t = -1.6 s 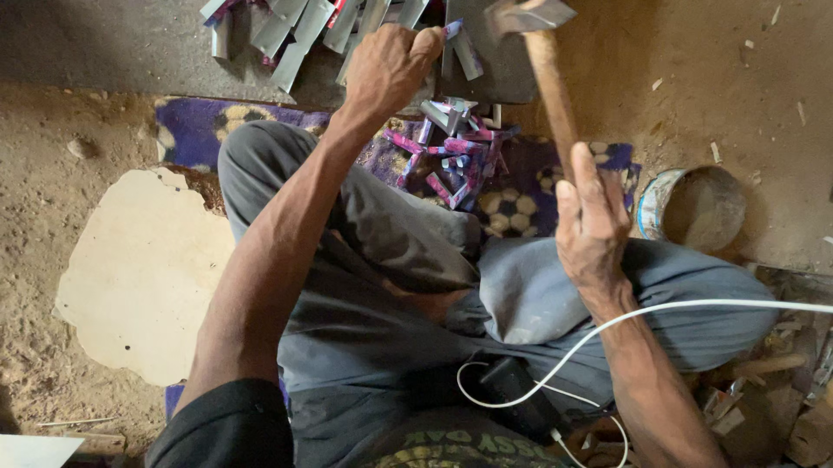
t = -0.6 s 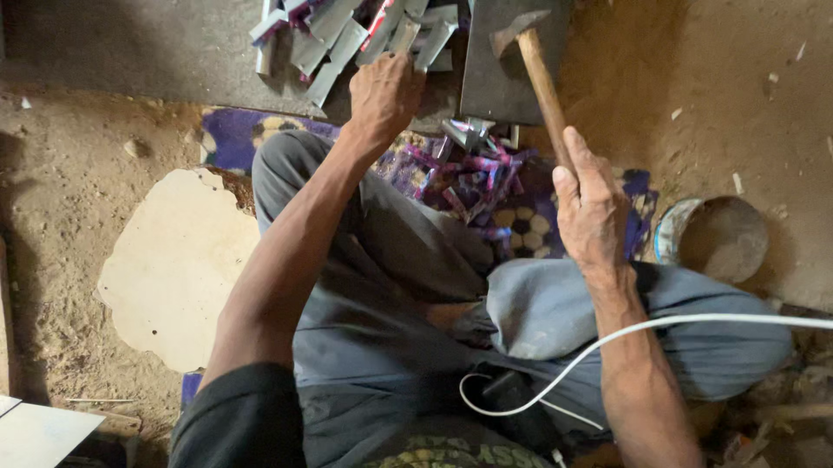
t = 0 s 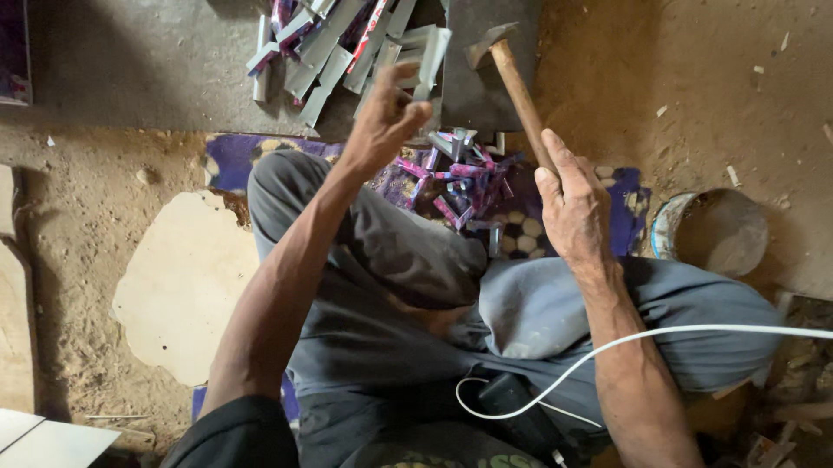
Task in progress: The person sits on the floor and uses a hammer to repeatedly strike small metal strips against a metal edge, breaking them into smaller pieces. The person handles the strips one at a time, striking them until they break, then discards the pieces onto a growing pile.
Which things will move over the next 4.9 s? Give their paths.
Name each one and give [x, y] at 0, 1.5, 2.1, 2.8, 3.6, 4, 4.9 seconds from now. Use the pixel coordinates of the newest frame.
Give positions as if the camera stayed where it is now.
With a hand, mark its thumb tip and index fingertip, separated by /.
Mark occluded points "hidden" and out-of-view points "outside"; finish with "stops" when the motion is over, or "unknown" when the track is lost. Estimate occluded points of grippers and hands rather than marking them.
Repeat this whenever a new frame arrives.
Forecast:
wooden-handled hammer: [522, 101] [525, 103] [539, 99] [514, 111] [510, 119] stops
blue, pink and silver metal strip: [431, 62] [464, 87] [458, 86] [463, 91] [477, 165] [472, 209] [480, 125]
left hand: [421, 105]/[414, 81] [456, 104]/[446, 106] [451, 94]/[451, 123] [454, 98]/[450, 125] [455, 177]/[447, 173] [461, 220]/[465, 205] [477, 132]/[485, 152]
right hand: [543, 175]/[551, 133] [554, 183]/[561, 143] [559, 182]/[574, 145] [553, 189]/[558, 155] [513, 186]/[535, 142] [464, 221]/[468, 202] [521, 176]/[556, 138]

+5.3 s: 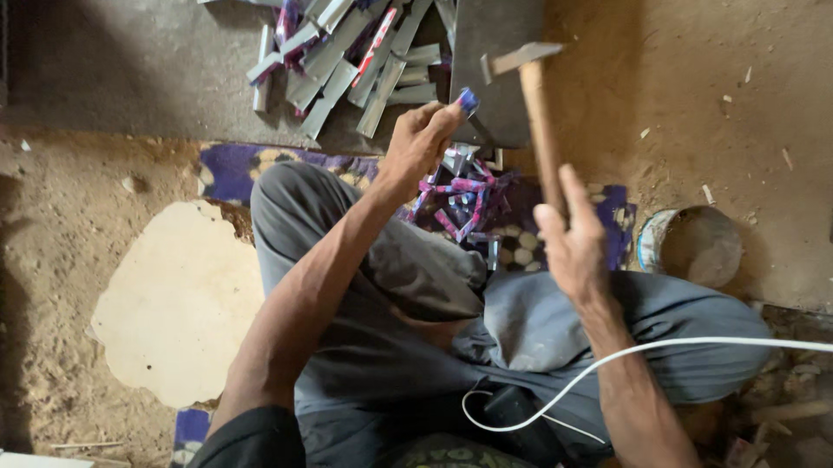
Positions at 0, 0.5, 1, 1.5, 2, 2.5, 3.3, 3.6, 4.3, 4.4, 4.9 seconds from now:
wooden-handled hammer: [541, 127] [581, 124] [554, 144] [525, 124] [558, 112] [544, 114] [539, 154] [547, 153] [544, 130] [519, 130] [529, 88]
blue, pink and silver metal strip: [466, 101] [476, 107] [473, 109] [460, 114] [472, 108] [473, 108] [471, 117] [469, 62] [467, 68] stops
left hand: [455, 107]/[455, 132] [460, 115]/[466, 115] [455, 119]/[458, 116] [432, 105]/[441, 123] [464, 111]/[451, 120] [466, 106]/[452, 117] [461, 116]/[449, 119] [451, 57]/[445, 93] [459, 57]/[429, 88] [456, 59]/[427, 91] [453, 63]/[427, 95]
right hand: [543, 211]/[569, 171] [586, 218]/[610, 175] [568, 228]/[583, 190] [542, 210]/[555, 172] [566, 209]/[589, 168] [564, 205]/[580, 164] [558, 228]/[569, 192] [563, 229]/[574, 193] [559, 210]/[573, 175] [546, 207]/[553, 172] [551, 174]/[563, 136]

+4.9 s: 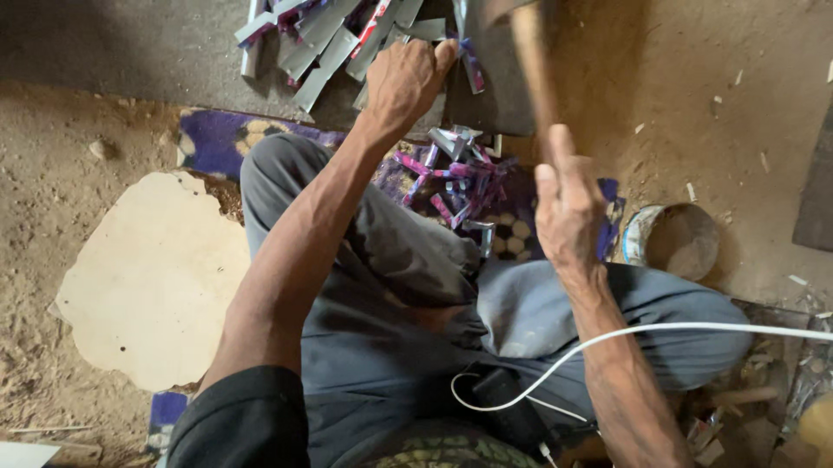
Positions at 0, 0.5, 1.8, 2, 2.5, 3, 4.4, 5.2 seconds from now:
wooden-handled hammer: [538, 75] [532, 112] [511, 128] [513, 126] [533, 125] [529, 125] [506, 130] [506, 130]
beige and silver metal strip: [385, 71] [385, 71] [466, 82] [463, 83] [460, 86] [455, 90] [508, 234] [493, 151]
left hand: [453, 41]/[423, 73] [386, 80]/[368, 82] [453, 107]/[445, 108] [457, 110]/[450, 111] [457, 125]/[448, 129] [460, 115]/[457, 136] [453, 228]/[463, 205] [465, 164]/[468, 174]
right hand: [547, 164]/[563, 126] [546, 190]/[558, 151] [525, 202]/[537, 167] [530, 200]/[539, 166] [539, 199]/[553, 166] [535, 202]/[550, 168] [472, 234]/[468, 206] [514, 180]/[541, 153]

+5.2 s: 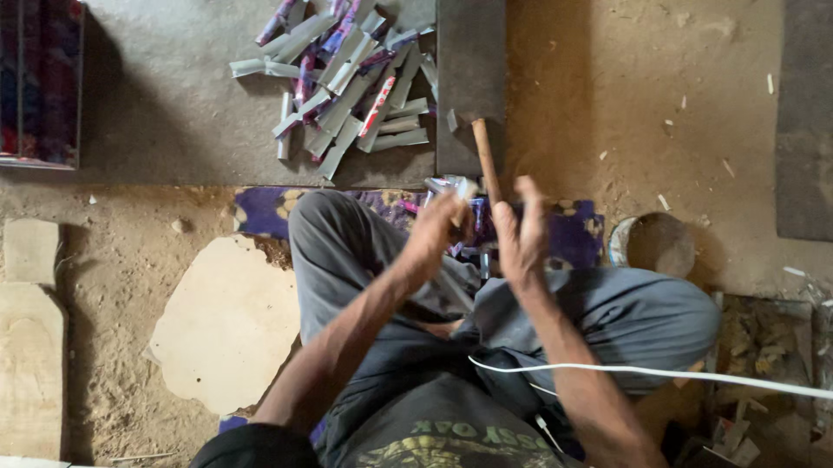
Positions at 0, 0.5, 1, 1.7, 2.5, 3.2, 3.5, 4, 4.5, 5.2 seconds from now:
wooden-handled hammer: [488, 166] [526, 159] [515, 163] [509, 181] [506, 158] [527, 176] [510, 177] [505, 147] [516, 148] [503, 161]
beige and silver metal strip: [465, 190] [455, 135] [455, 137] [459, 143] [461, 141] [454, 117] [457, 123] [456, 123] [475, 174] [427, 237]
purple and silver metal strip: [340, 147] [340, 147] [340, 147] [340, 147] [340, 147] [340, 147] [340, 147] [340, 147] [340, 147] [338, 118]
left hand: [460, 202]/[465, 210] [445, 143]/[449, 164] [445, 144]/[449, 162] [451, 155]/[450, 153] [454, 147]/[449, 152] [448, 123]/[446, 148] [451, 126]/[433, 149] [447, 132]/[436, 154] [453, 156]/[438, 180] [356, 147]/[347, 138]
right hand: [504, 211]/[524, 185] [540, 220]/[553, 188] [540, 226]/[548, 189] [534, 241]/[537, 209] [535, 221]/[536, 188] [544, 234]/[550, 204] [538, 237]/[540, 206] [528, 207]/[532, 176] [536, 207]/[540, 176] [516, 216]/[523, 186]

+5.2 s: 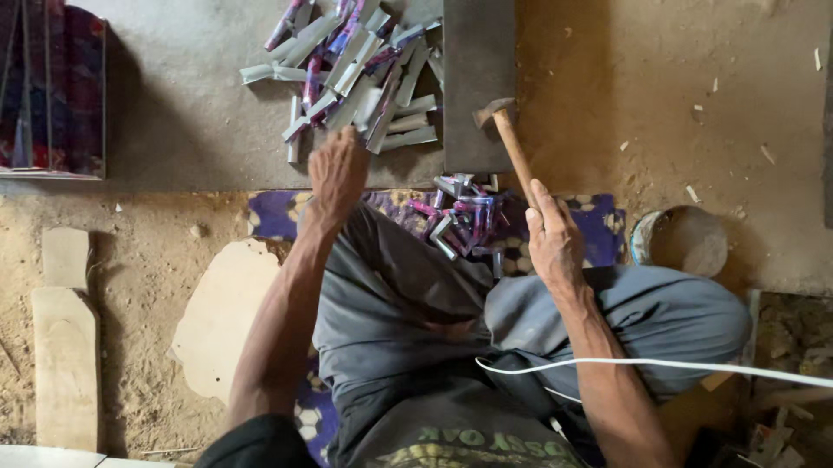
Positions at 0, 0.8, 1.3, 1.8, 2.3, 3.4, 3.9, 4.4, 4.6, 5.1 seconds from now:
wooden-handled hammer: [515, 156] [499, 163] [518, 151] [522, 146] [503, 155] [497, 155] [497, 155] [497, 155] [497, 155] [536, 153]
purple and silver metal strip: [345, 120] [458, 144] [460, 143] [455, 142] [455, 142] [488, 198] [496, 183] [483, 161] [467, 129] [469, 125]
left hand: [366, 147]/[358, 138] [447, 158]/[442, 158] [450, 159]/[444, 159] [450, 148]/[450, 161] [452, 148]/[453, 166] [483, 204]/[469, 189] [489, 202]/[486, 172] [481, 172]/[495, 170] [463, 138]/[468, 145] [459, 130]/[462, 151]
right hand: [531, 212]/[537, 181] [531, 222]/[532, 193] [543, 213]/[549, 182] [545, 210]/[554, 180] [537, 217]/[541, 188] [486, 209]/[487, 198] [489, 198]/[478, 190] [486, 189]/[502, 143] [508, 191]/[544, 153] [564, 214]/[574, 172]

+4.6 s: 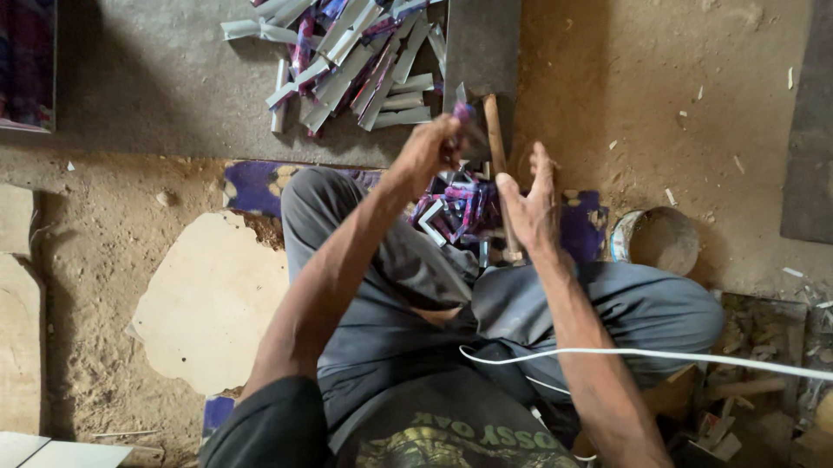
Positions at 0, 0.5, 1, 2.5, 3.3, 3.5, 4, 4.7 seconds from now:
wooden-handled hammer: [497, 147] [536, 143] [547, 129] [504, 138] [502, 134] [541, 120] [521, 109] [518, 121]
purple and silver metal strip: [462, 113] [465, 109] [465, 113] [454, 129] [466, 120] [457, 127] [469, 120] [465, 119]
left hand: [456, 122]/[460, 131] [453, 113]/[453, 135] [451, 120]/[453, 133] [437, 128]/[439, 141] [458, 120]/[450, 126] [442, 124]/[444, 133] [465, 118]/[453, 128] [458, 121]/[448, 126]
right hand: [496, 181]/[535, 145] [552, 207]/[567, 166] [561, 194]/[576, 156] [520, 202]/[530, 168] [524, 197]/[529, 163] [542, 194]/[556, 163] [544, 189]/[554, 156] [536, 192]/[544, 161]

